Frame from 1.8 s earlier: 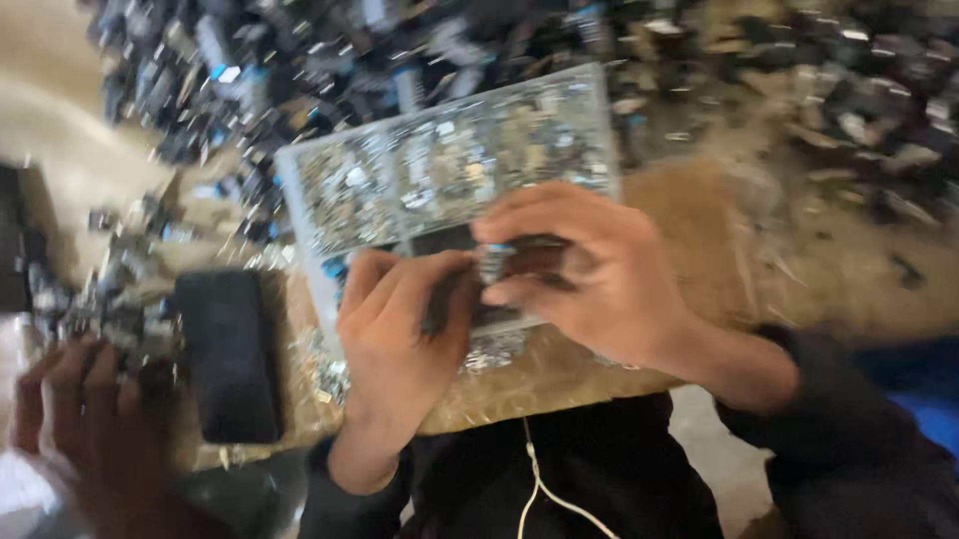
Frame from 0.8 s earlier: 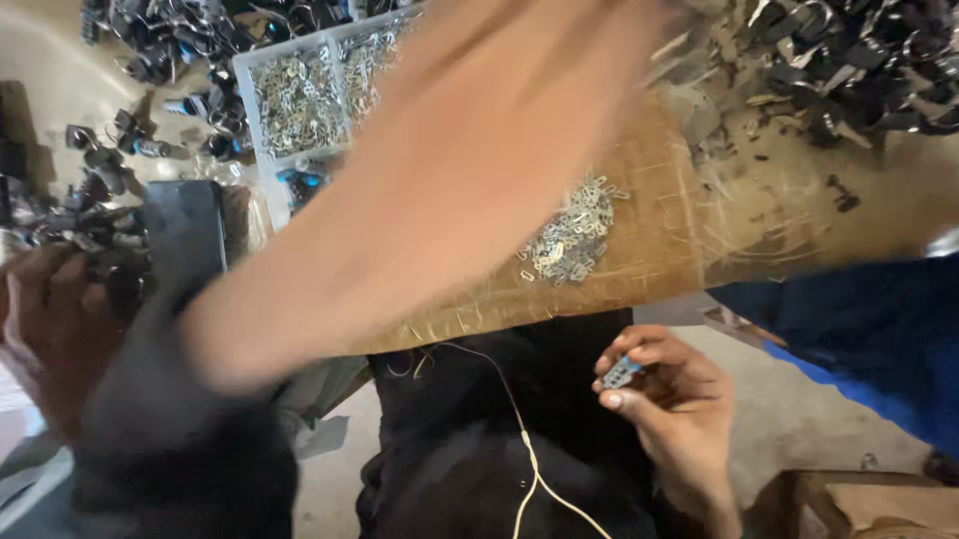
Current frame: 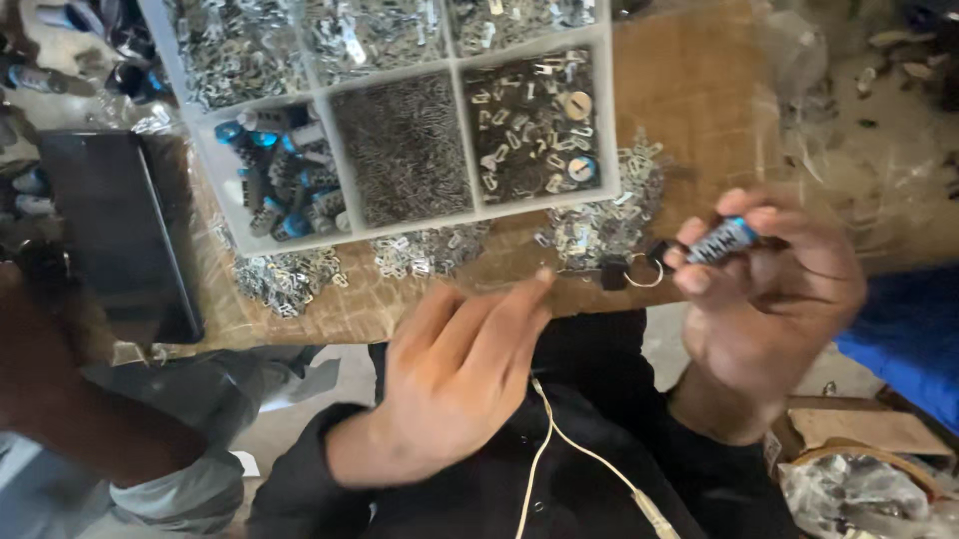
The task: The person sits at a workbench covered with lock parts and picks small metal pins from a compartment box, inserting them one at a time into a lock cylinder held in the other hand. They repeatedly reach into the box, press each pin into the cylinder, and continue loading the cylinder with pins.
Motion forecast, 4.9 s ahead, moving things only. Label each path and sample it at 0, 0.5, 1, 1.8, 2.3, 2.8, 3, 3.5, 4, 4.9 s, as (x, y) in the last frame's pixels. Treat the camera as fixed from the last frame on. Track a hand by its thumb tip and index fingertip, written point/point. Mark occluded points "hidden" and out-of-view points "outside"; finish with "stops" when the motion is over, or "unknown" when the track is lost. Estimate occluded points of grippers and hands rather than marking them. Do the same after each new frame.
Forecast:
grey lock cylinder with blue cap: (719, 241) (613, 345) (550, 383) (542, 361) (554, 376) (553, 368) (547, 369) (521, 423) (570, 375) (498, 381)
left hand: (530, 322)/(533, 283) (477, 353)/(476, 332) (464, 348)/(459, 306) (506, 369)/(495, 356) (486, 336)/(476, 291) (460, 380)/(472, 352) (445, 315)/(443, 298) (509, 424)/(516, 380) (458, 330)/(455, 320) (394, 356)/(388, 336)
right hand: (683, 279)/(751, 238) (603, 377)/(638, 320) (544, 418)/(554, 366) (540, 394)/(542, 346) (540, 404)/(550, 355) (549, 396)/(558, 345) (543, 395)/(550, 346) (538, 421)/(535, 387) (562, 403)/(575, 355) (503, 405)/(493, 356)

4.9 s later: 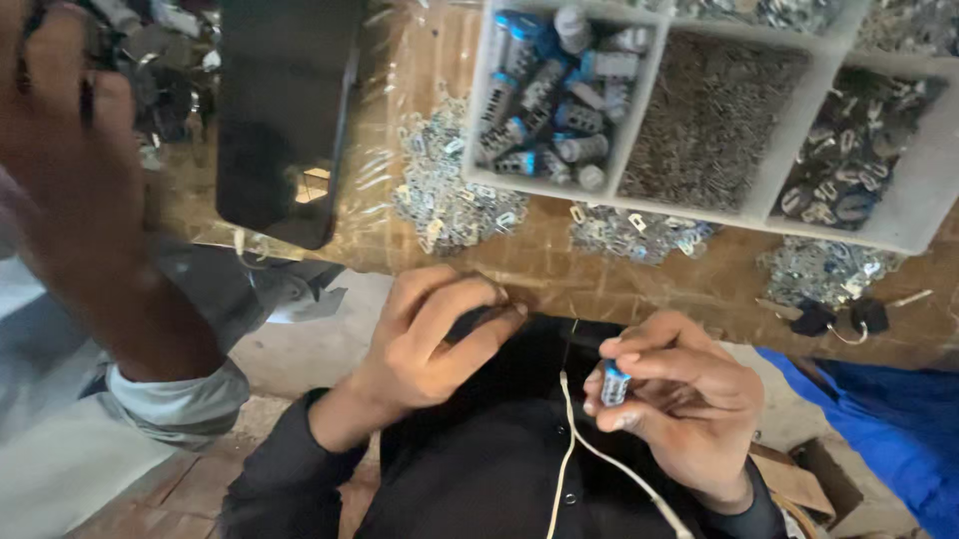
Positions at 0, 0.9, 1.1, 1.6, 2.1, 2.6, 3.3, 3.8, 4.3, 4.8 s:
grey lock cylinder with blue cap: (614, 383) (637, 368) (587, 413) (664, 380) (650, 368) (594, 381) (568, 381) (642, 372) (583, 422) (871, 418)
pair of black-headed keys on a ring: (842, 320) (842, 320) (842, 320) (842, 320) (842, 320) (842, 320) (842, 320) (842, 320) (842, 320) (786, 372)
left hand: (509, 326)/(528, 306) (623, 395)/(642, 384) (588, 397)/(604, 378) (533, 324)/(550, 316) (590, 368)/(625, 360) (570, 402)/(605, 400) (554, 407)/(568, 355) (508, 340)/(532, 327) (575, 421)/(597, 395) (761, 405)/(809, 374)
right hand: (606, 406)/(623, 358) (626, 396)/(649, 353) (597, 429)/(605, 397) (649, 403)/(681, 354) (638, 398)/(660, 348) (596, 406)/(598, 360) (562, 412)/(565, 362) (627, 399)/(651, 343) (591, 434)/(594, 389) (865, 427)/(885, 416)

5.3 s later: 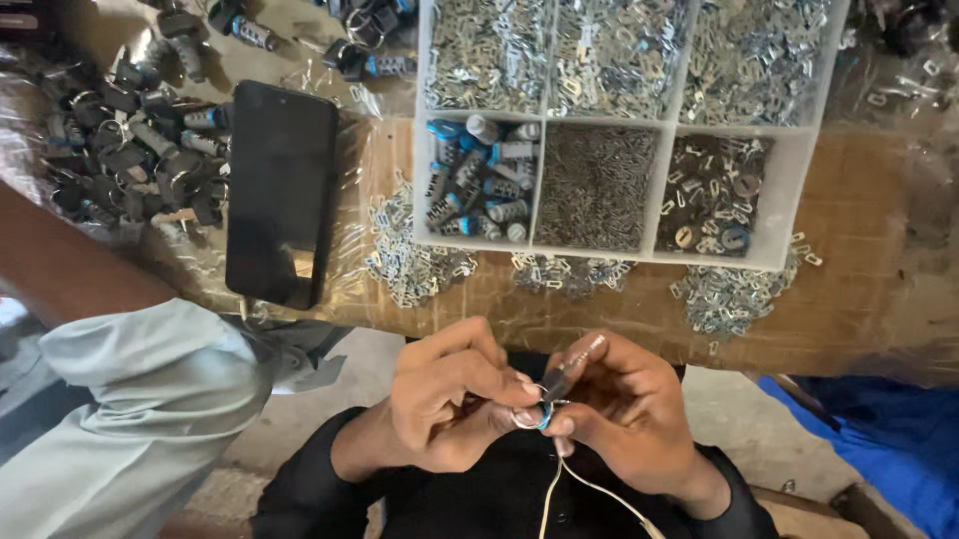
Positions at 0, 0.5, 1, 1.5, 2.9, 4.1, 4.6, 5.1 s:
grey lock cylinder with blue cap: (548, 418) (566, 401) hidden hidden hidden hidden hidden hidden
grey lock cylinder with blue cap: hidden hidden hidden (663, 163) (665, 182) (650, 205) (671, 189) (663, 196)
left hand: (513, 408)/(509, 389) (544, 372)/(584, 369) (477, 205)/(513, 134) (549, 216)/(585, 166) (610, 213)/(634, 187) (650, 215)/(632, 183) (636, 198)/(646, 170) (649, 215)/(648, 180)
right hand: (560, 413)/(569, 378) (569, 428)/(597, 328) (590, 190)/(596, 138) (665, 188)/(661, 145) (663, 208)/(678, 152) (659, 219)/(671, 187) (666, 213)/(688, 160) (660, 217)/(675, 180)

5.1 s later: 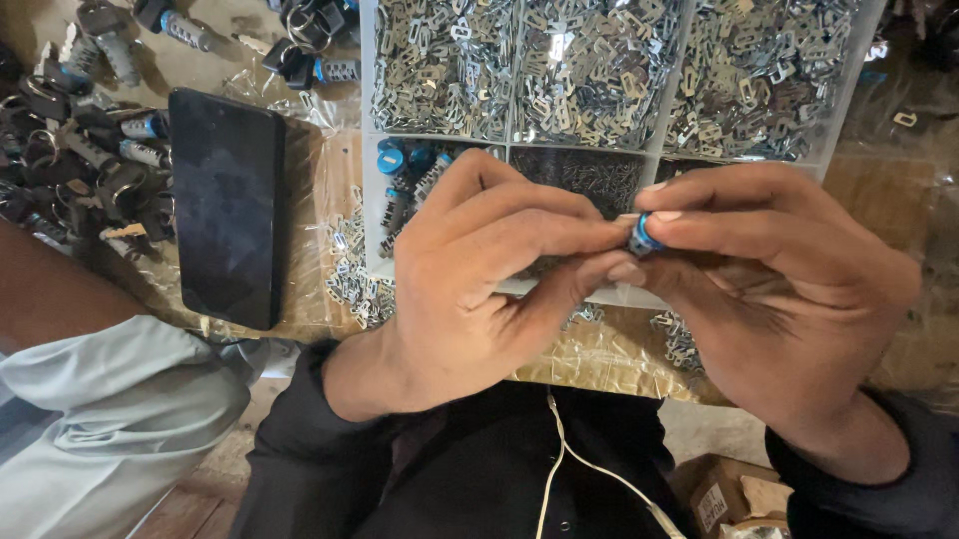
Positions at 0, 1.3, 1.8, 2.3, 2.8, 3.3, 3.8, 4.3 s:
grey lock cylinder with blue cap: (643, 235) (643, 238) (637, 236) (673, 196) (647, 239) (638, 265) (663, 215) (635, 251)
left hand: (623, 261)/(619, 229) (620, 250)/(612, 231) (604, 244)/(608, 220) (606, 215)/(595, 201) (621, 253)/(607, 235) (627, 291)/(604, 259) (606, 249)/(597, 230) (613, 263)/(604, 243)
right hand: (639, 256)/(656, 219) (633, 263)/(653, 222) (639, 259)/(655, 220) (658, 233)/(689, 159) (634, 262)/(668, 222) (628, 274)/(660, 244) (647, 246)/(682, 195) (636, 264)/(663, 241)

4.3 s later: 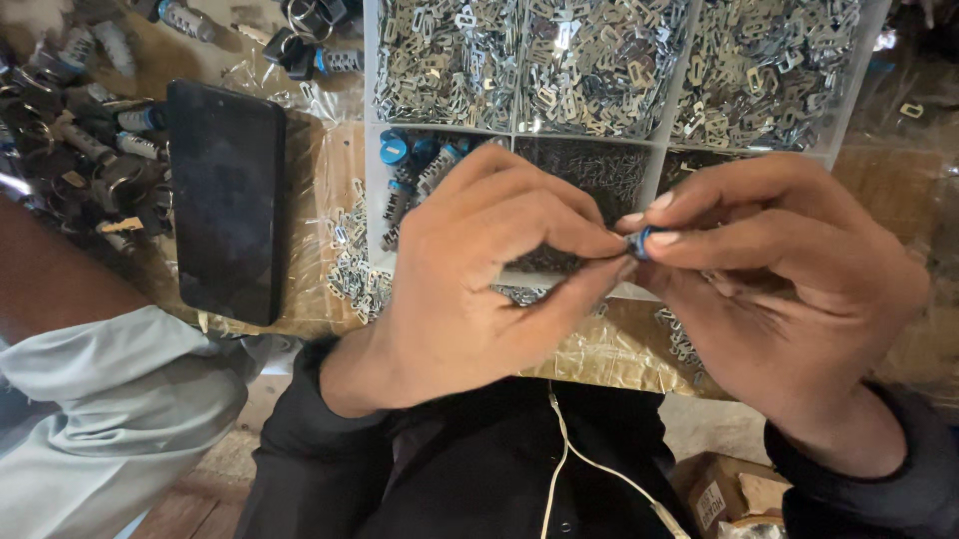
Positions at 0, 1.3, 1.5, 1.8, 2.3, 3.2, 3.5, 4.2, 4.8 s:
grey lock cylinder with blue cap: (640, 243) (646, 231) (646, 239) (664, 211) (701, 173) (659, 470) (691, 450) (855, 388) (690, 452)
pair of black-headed keys on a ring: hidden hidden hidden hidden hidden hidden hidden (763, 378) (738, 364)
left hand: (619, 253)/(611, 232) (609, 249)/(599, 232) (616, 255)/(601, 238) (585, 220)/(582, 192) outside (949, 214)/outside unknown
right hand: (641, 256)/(668, 232) (644, 247)/(677, 199) (639, 251)/(667, 209) (650, 234)/(683, 176) (682, 211)/(724, 147) (642, 498)/(687, 464) (662, 471)/(715, 444) (815, 412)/(927, 396) (665, 486)/(733, 442)

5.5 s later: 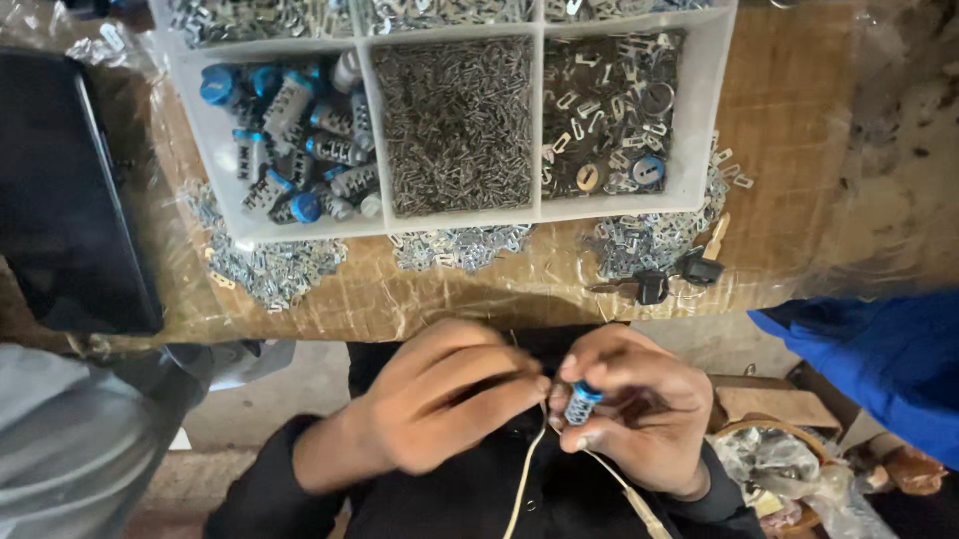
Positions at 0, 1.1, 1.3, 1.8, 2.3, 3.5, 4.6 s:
grey lock cylinder with blue cap: (581, 403) (485, 363) (494, 365) (504, 380) (515, 362) (494, 373) (499, 393)
left hand: (513, 396)/(532, 368) (420, 371)/(399, 324) (393, 308)/(346, 249) (421, 335)/(379, 276) (439, 382)/(446, 366) (418, 311)/(367, 237) (469, 423)/(476, 406)
right hand: (568, 434)/(594, 377) (488, 395)/(478, 340) (498, 400)/(497, 338) (510, 410)/(506, 362) (512, 394)/(518, 334) (493, 402)/(494, 351) (506, 417)/(501, 378)

